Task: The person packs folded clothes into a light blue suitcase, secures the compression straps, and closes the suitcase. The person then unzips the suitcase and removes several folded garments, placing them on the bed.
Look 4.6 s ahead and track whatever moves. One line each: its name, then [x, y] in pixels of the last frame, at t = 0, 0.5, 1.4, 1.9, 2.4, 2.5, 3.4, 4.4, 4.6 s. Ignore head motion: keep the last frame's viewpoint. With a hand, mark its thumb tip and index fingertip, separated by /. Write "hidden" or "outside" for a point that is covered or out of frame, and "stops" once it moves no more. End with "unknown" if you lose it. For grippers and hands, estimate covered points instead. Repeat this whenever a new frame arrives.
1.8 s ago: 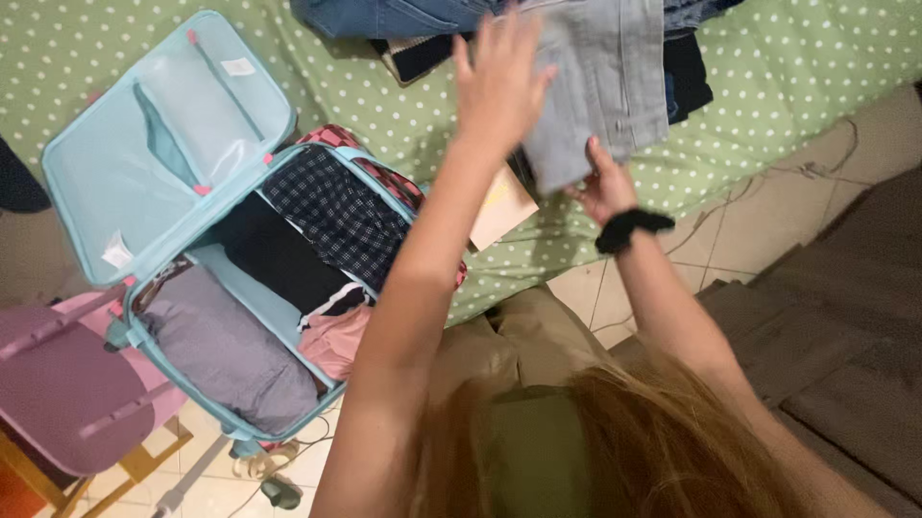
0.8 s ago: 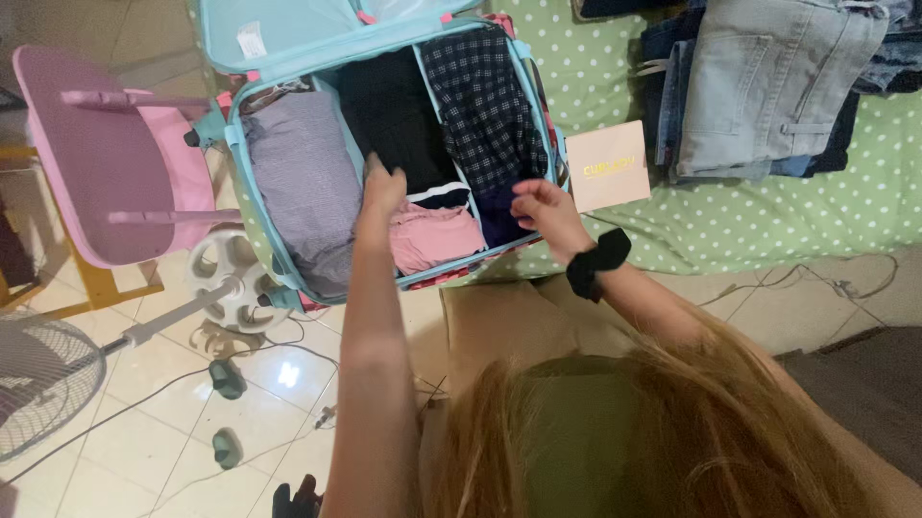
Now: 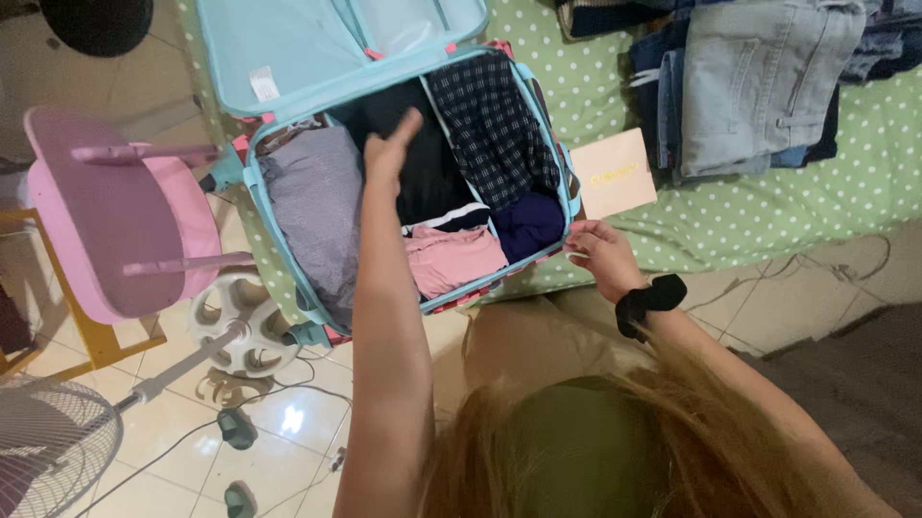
black elastic-waist shorts: [421, 161] [462, 186] [546, 229] [497, 182] [512, 184] [554, 150] [696, 115] [742, 81] [742, 81]
left hand: [414, 118]/[385, 137] [442, 230]/[420, 169] [504, 275]/[516, 265] [478, 232]/[440, 229] [470, 201]/[456, 191] [511, 185]/[478, 167] [719, 158]/[655, 89] [438, 168]/[429, 154] [450, 98]/[413, 88]
right hand: [578, 234]/[575, 230] [509, 243]/[521, 119] [613, 286]/[599, 272] [500, 154]/[545, 104] [551, 177]/[543, 143] [608, 169]/[615, 125] [695, 99]/[768, 50] [581, 197]/[597, 145] [533, 220]/[532, 177]

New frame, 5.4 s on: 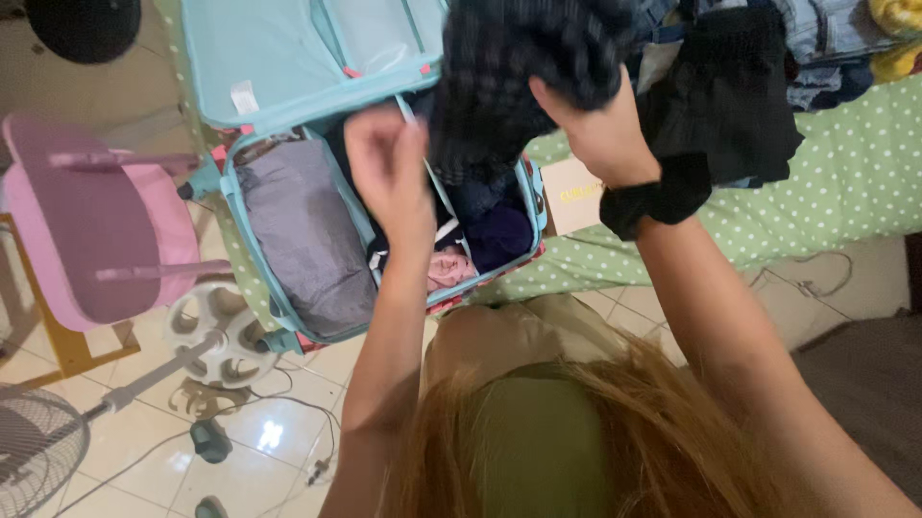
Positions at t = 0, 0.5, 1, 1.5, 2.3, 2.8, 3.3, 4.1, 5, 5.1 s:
navy plaid garment: [519, 72] [481, 263] [524, 194] [704, 130] [752, 77] [737, 102] stops
navy and white striped top: [444, 235] [444, 235] [444, 235] [444, 235] [444, 235] [429, 225] [405, 210] [464, 193] [536, 211] [541, 209]
left hand: [439, 138]/[428, 132] [436, 174]/[476, 159] [464, 178]/[498, 173] [552, 122]/[601, 118] [427, 214]/[426, 202] [398, 246]/[391, 215] [396, 196]/[375, 182] [407, 191]/[441, 176] [399, 181]/[453, 150] [396, 181]/[446, 144]
right hand: [536, 101]/[541, 61] [531, 361]/[488, 340] [545, 192]/[616, 108] [704, 149]/[719, 117] [676, 111]/[767, 43] [680, 145]/[738, 82] [527, 236]/[520, 206] [485, 201]/[483, 158] [632, 160]/[616, 129] [645, 150]/[631, 120]

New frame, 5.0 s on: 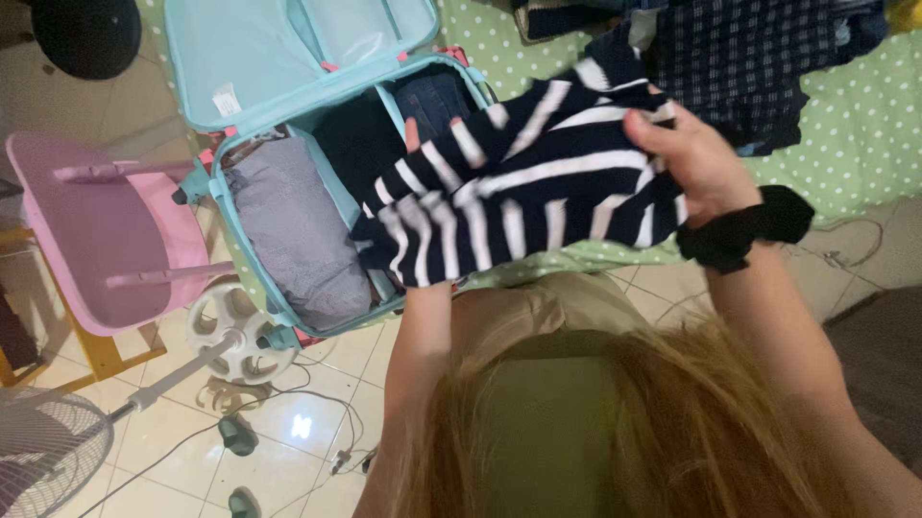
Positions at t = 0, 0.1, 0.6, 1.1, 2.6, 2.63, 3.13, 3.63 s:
navy and white striped top: [526, 173] [531, 170] [500, 181] [576, 158] [760, 26] stops
pink garment: [433, 253] [433, 253] [433, 253] [433, 253] [490, 176] [496, 183] [551, 216] [641, 27]
left hand: [395, 160]/[449, 128] [390, 159]/[441, 122] [432, 158]/[475, 131] [508, 108]/[544, 103] [518, 228]/[510, 198] [538, 236]/[533, 209] [547, 197]/[500, 163] [461, 135]/[453, 135]
right hand: [626, 116]/[610, 87] [640, 106]/[625, 78] [458, 255]/[445, 193] [641, 141]/[630, 122] [508, 137]/[449, 156] [509, 138]/[449, 156] [565, 133]/[490, 145] [648, 93]/[648, 41]

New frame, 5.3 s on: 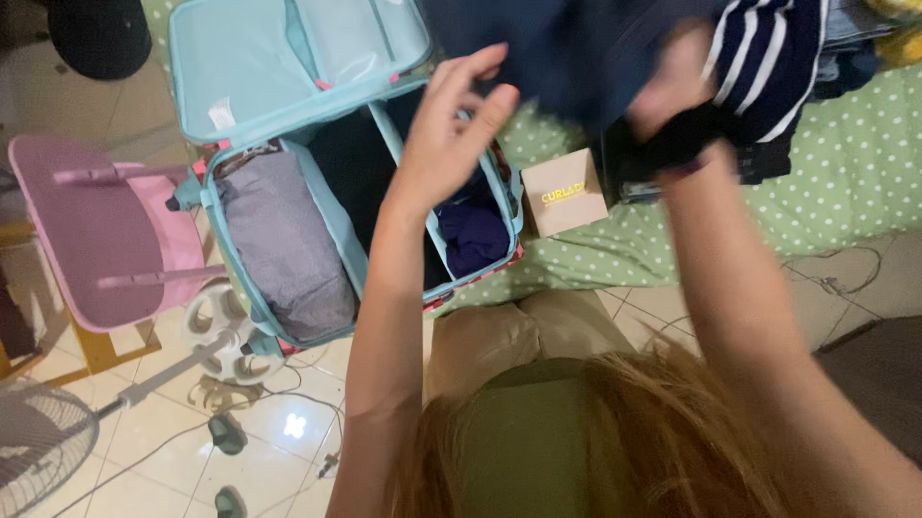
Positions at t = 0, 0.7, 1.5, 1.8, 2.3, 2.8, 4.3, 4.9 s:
dark purple garment: [474, 235] [475, 212] outside stops
blue garment: [411, 115] [411, 115] [411, 115] [423, 108] [437, 56] [538, 9] [470, 36] [470, 36]
white printed packets: hidden hidden [472, 221] [472, 221] [477, 221] [480, 222] [506, 69] [506, 69]
black folded garment: [363, 180] [363, 180] [363, 180] [363, 180] [363, 180] [363, 180] [397, 222] [446, 243]
left hand: [493, 116]/[484, 80] [478, 206]/[492, 177] [471, 209]/[445, 152] [450, 174]/[470, 132] [460, 172]/[501, 109] [468, 212]/[459, 156] [406, 219]/[375, 201] [467, 206]/[455, 183]
right hand: [658, 5]/[610, 2] [493, 239]/[501, 169] [564, 206]/[557, 192] [553, 209]/[546, 199] [519, 100]/[475, 116] [658, 48]/[642, 50] [506, 250]/[498, 246] [484, 252]/[483, 232]

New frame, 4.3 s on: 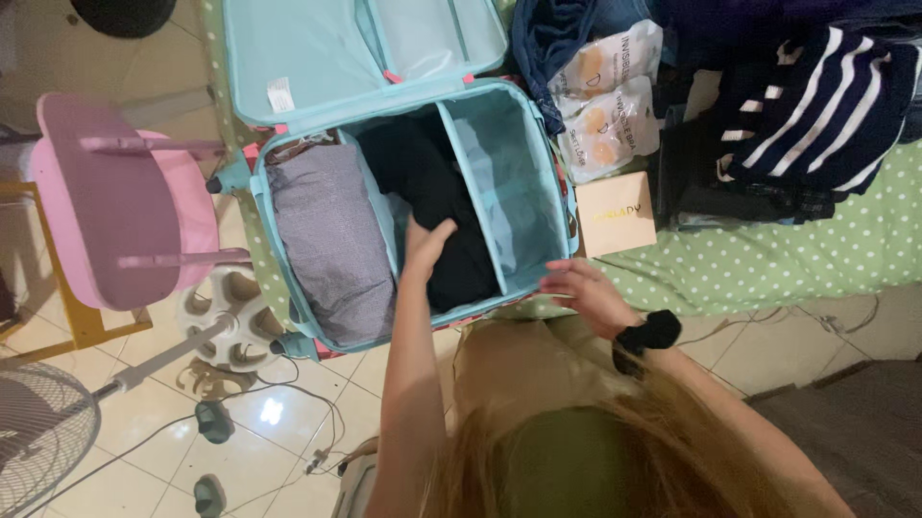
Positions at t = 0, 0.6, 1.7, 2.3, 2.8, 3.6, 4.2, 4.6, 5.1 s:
black folded garment: [439, 223] [492, 254] [613, 64] [613, 64] hidden hidden hidden hidden hidden
yellow snack packets: hidden [574, 169] [558, 120] stops
small black garment: hidden [401, 153] [401, 148] [415, 168] [616, 71] hidden hidden hidden hidden
lavender grey garment: [331, 242] [331, 242] [331, 242] [331, 242] [328, 228] [699, 94] [614, 57] stops
rust brown garment: hidden hidden hidden hidden hidden [311, 232] [298, 229] [688, 151] [616, 52]
long black garment: hidden hidden hidden hidden hidden hidden [287, 261] [543, 112] [557, 103]
dark maroon garment: hidden hidden hidden hidden hidden hidden hidden [281, 251] [320, 220]
left hand: [450, 222]/[417, 198] [521, 219]/[507, 192] [393, 169]/[407, 183] [454, 203]/[446, 186] [380, 248]/[299, 230] [367, 255]/[286, 259] [379, 252]/[359, 255] [529, 267]/[519, 192] [362, 236]/[294, 248]
right hand: [559, 269]/[548, 263] [540, 271]/[538, 249] [592, 249]/[595, 227] [524, 216]/[537, 171] [672, 110]/[671, 87] [787, 141]/[798, 132] [478, 236]/[473, 201] [712, 165]/[721, 137] [570, 147]/[586, 140]

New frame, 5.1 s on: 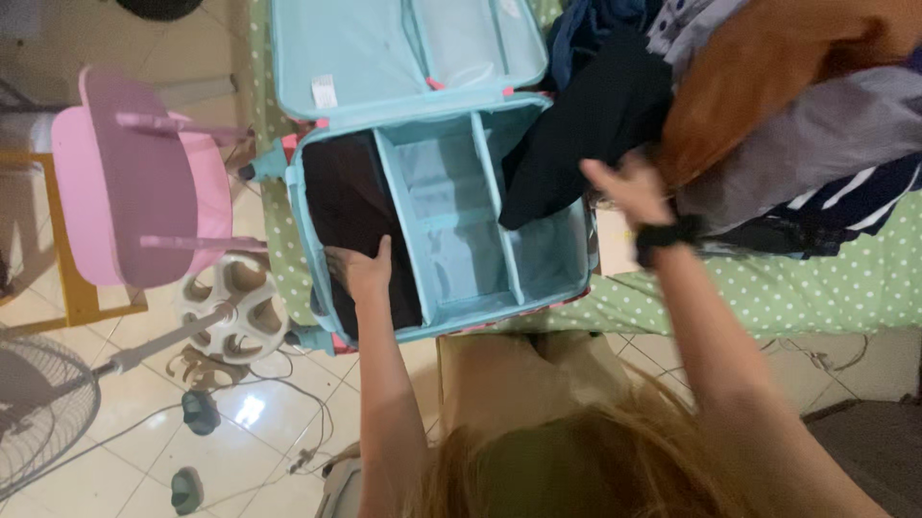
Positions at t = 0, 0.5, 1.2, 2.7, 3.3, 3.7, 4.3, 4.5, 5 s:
long black garment: [591, 127] [758, 96] hidden hidden hidden hidden hidden hidden hidden
dark maroon garment: [357, 216] [351, 227] [799, 88] [654, 97] stops
charcoal and beige folded clothes: hidden hidden [368, 226] [483, 224] [851, 141] [803, 105] [812, 134] stops
dark grey knit garment: hidden hidden hidden hidden [373, 221] [373, 221] [353, 220] [359, 224] [469, 220]
left hand: [388, 236]/[319, 241] [379, 239]/[333, 242] [756, 90]/[681, 61] [495, 268]/[471, 232] [785, 151]/[757, 110] [367, 234]/[349, 223] [376, 249]/[358, 256] [368, 242]/[368, 252] [401, 247]/[398, 263]
right hand: [600, 169]/[613, 164] [751, 107]/[822, 80] [749, 124]/[812, 67] [526, 282]/[526, 208] [846, 119]/outside [724, 108]/[787, 40] [709, 140]/[734, 92] [553, 238]/[548, 214] [599, 258]/[588, 241]

